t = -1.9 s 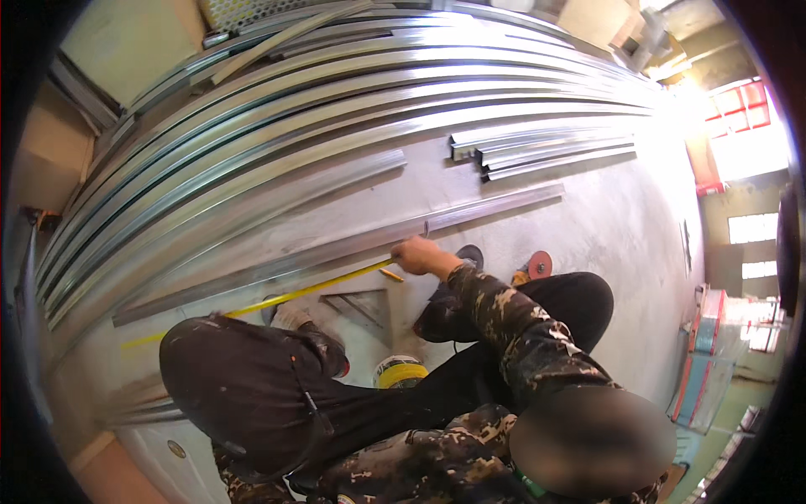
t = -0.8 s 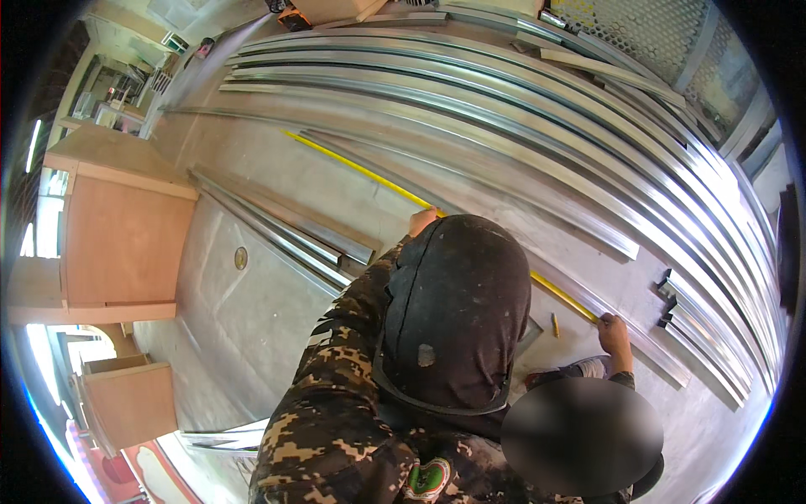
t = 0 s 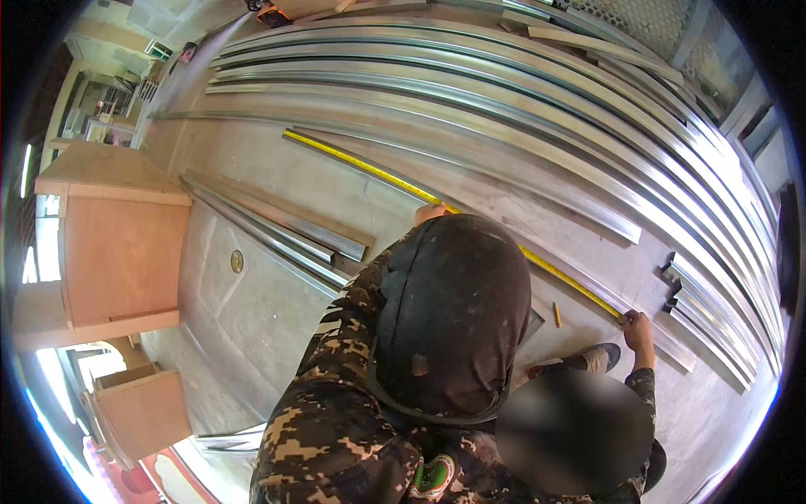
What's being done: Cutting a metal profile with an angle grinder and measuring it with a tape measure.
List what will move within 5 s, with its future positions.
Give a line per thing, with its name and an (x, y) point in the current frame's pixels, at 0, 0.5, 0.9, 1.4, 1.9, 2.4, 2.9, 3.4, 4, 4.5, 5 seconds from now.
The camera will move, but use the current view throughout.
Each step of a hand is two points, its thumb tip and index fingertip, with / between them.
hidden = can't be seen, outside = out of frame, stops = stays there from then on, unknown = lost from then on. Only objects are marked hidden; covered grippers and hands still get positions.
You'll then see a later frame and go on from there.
yellow tape measure: (626, 319) (622, 309) (621, 311) (608, 302) (606, 303) (607, 305) (606, 300) (603, 302) (599, 319) stops
yellow pencil: (557, 314) (557, 314) (557, 314) (557, 314) (557, 314) (557, 314) (557, 314) (557, 314) (551, 298) (563, 287) (557, 284)
left hand: (439, 199)/(430, 206) (459, 230)/(469, 201) (435, 219)/(447, 200) (461, 254)/(473, 228) (483, 275)/(503, 250) (477, 251)/(499, 248) (471, 247)/(489, 238) (515, 285)/(536, 265) (518, 285)/(540, 271) stops
right hand: (623, 317)/(624, 316) (618, 310)/(622, 309) (617, 309)/(623, 309) (602, 298)/(610, 297) (599, 301)/(607, 298) (601, 300)/(611, 302) (600, 300)/(610, 299) (595, 305)/(606, 301) (541, 306)/(546, 299) (551, 283)/(555, 282) (546, 282)/(551, 279)

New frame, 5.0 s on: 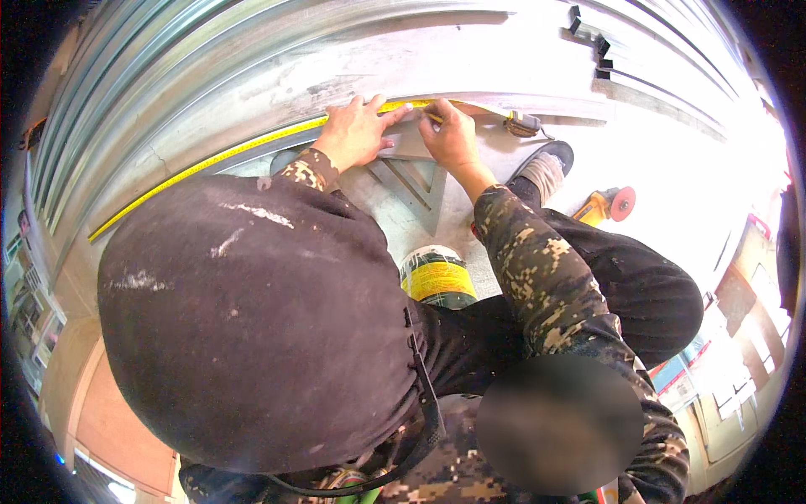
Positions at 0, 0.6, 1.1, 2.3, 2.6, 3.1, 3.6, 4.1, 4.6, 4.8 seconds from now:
yellow tape measure: (524, 125) (523, 125) (524, 125) (523, 126) (524, 125) (517, 123) (502, 142) (486, 148) (483, 152) (475, 150)
yellow pencil: (433, 117) (433, 116) (421, 111) (433, 114) (420, 107) (517, 112) (496, 108) (490, 117) (484, 127) (484, 135)
left hand: (387, 144)/(410, 108) (386, 142)/(411, 107) (386, 142)/(411, 107) (385, 142)/(412, 106) (387, 140)/(410, 108) (378, 138)/(394, 104) (282, 152)/(275, 147) (294, 170)/(288, 161) (347, 157)/(346, 138) (378, 164)/(381, 148)
right hand: (422, 117)/(428, 110) (424, 117)/(428, 109) (415, 114)/(424, 109) (425, 115)/(429, 110) (423, 111)/(424, 106) (509, 123)/(522, 108) (485, 140)/(497, 105) (470, 148)/(475, 127) (472, 159)/(478, 137) (476, 169)/(484, 145)

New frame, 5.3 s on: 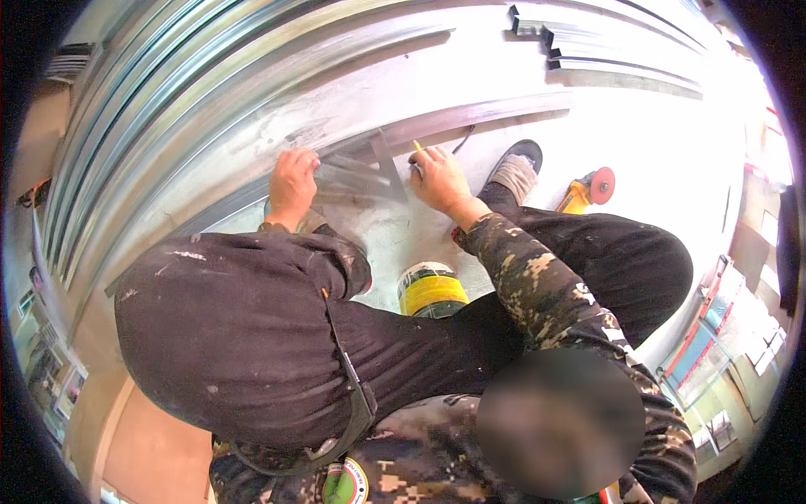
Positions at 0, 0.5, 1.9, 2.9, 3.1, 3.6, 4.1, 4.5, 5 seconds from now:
yellow tape measure: (417, 165) (448, 175) stops
yellow pencil: (418, 147) (405, 154) (392, 156) (390, 154) (390, 135) (405, 102) (400, 107) (409, 93) (397, 143)
metal triangle square: (368, 165) (364, 161) (362, 158) (358, 159) (365, 157) (338, 175) (345, 180) (361, 171) (364, 168)
left hand: (316, 166)/(318, 165) (316, 151)/(317, 147) (318, 150)/(319, 148) (315, 153)/(319, 151) (320, 150)/(322, 150) (287, 167)/(292, 163) (291, 174)/(297, 167) (312, 159)/(314, 156) (315, 156)/(313, 151)
right hand: (411, 172)/(413, 160) (402, 156)/(401, 147) (390, 158)/(389, 146) (388, 152)/(386, 142) (389, 143)/(387, 133) (420, 132)/(411, 116) (414, 127)/(409, 118) (411, 127)/(407, 113) (402, 152)/(400, 139)

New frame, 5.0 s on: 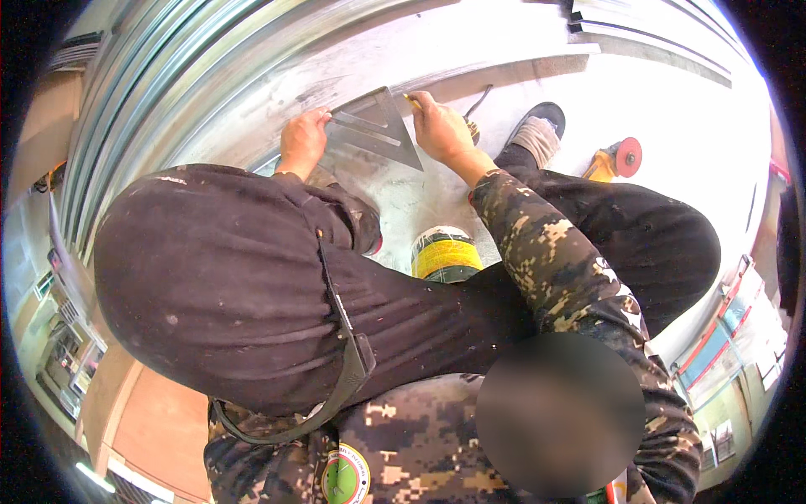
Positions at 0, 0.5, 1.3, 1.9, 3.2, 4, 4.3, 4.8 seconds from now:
yellow pencil: (412, 101) (409, 102) (406, 103) (396, 101) (414, 72) (408, 51) (450, 69) (429, 98)
metal triangle square: (375, 125) (377, 124) (374, 123) (373, 124) (364, 146) (362, 119) (369, 117) (373, 116)
long metal profile: (350, 100) (350, 100) (350, 100) (350, 100) (344, 115) (344, 104) (350, 101) (350, 101)
left hand: (328, 116)/(326, 111) (326, 115)/(327, 110) (322, 118)/(324, 111) (321, 120)/(328, 114) (309, 141)/(314, 131) (307, 119)/(308, 113) (319, 111)/(319, 107) (327, 125)/(329, 97)
right hand: (416, 110)/(415, 97) (411, 110)/(412, 100) (407, 111)/(409, 100) (398, 109)/(397, 101) (427, 89)/(422, 82) (419, 90)/(416, 67) (437, 107)/(439, 80) (428, 123)/(424, 116)

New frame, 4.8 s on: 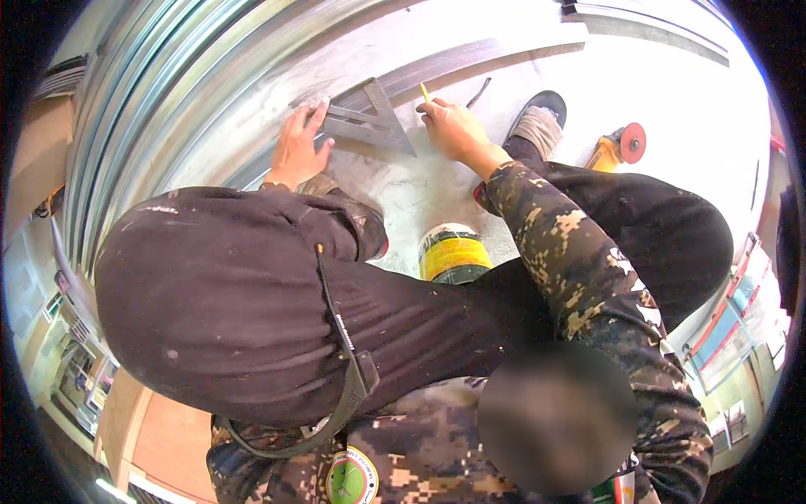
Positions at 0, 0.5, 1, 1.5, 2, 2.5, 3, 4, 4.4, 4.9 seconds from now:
yellow pencil: (426, 93) (419, 103) (403, 103) (394, 101) (386, 95) (387, 87) (405, 45) (410, 61) (444, 56) (437, 55)
metal triangle square: (369, 116) (365, 115) (365, 115) (364, 116) (364, 116) (367, 114) (338, 136) (363, 136) (363, 126) (366, 122)
long metal profile: (348, 103) (348, 103) (348, 103) (348, 103) (348, 103) (348, 103) (333, 111) (334, 103) (337, 99) (338, 96)
left hand: (323, 129)/(322, 100) (325, 134)/(309, 103) (324, 134)/(312, 103) (323, 134)/(312, 103) (321, 137)/(312, 106) (324, 135)/(314, 104) (295, 155)/(285, 128) (313, 148)/(312, 118) (311, 118)/(311, 114) (313, 114)/(313, 109)
right hand: (426, 119)/(421, 112) (429, 124)/(417, 116) (415, 117)/(407, 103) (403, 114)/(396, 100) (393, 105)/(385, 93) (399, 103)/(387, 92) (429, 72)/(414, 58) (428, 82)/(422, 76) (440, 94)/(438, 62) (433, 87)/(432, 67)

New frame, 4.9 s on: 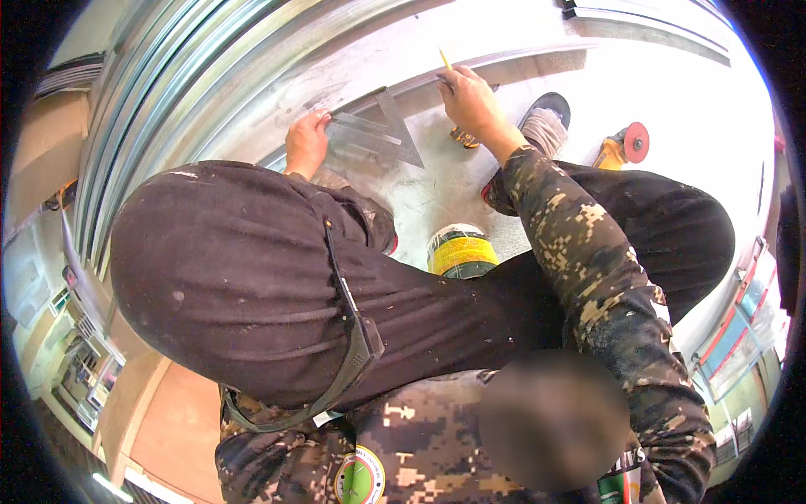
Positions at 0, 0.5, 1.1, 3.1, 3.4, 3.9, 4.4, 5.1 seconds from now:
yellow tape measure: (466, 136) (466, 136) (466, 136) (466, 136) (466, 136) (470, 142) (441, 166) (439, 325)
yellow pencil: (446, 62) (405, 96) (399, 96) (425, 51) (496, 26) (408, 114) stops
metal triangle square: (379, 125) (379, 122) (379, 124) (390, 169) (394, 172) (391, 176) (391, 176) hidden
long metal profile: (353, 98) (355, 99) (355, 99) (336, 106) (357, 98) stops
black safety glasses: (338, 391) (338, 391) (338, 391) (338, 391) (338, 391) (338, 391) (338, 391) (264, 357)
left hand: (328, 116)/(328, 111) (329, 115)/(328, 111) (328, 120)/(329, 114) (359, 167)/(357, 165) (361, 169)/(357, 164) (276, 201)/(270, 196) (225, 362)/(197, 341) (270, 382)/(242, 367)
right hand: (442, 91)/(441, 72) (411, 108)/(407, 95) (401, 103)/(398, 96) (448, 83)/(439, 76) (497, 66)/(487, 55) (469, 159)/(452, 130) (440, 157)/(427, 137) (415, 261)/(406, 250)

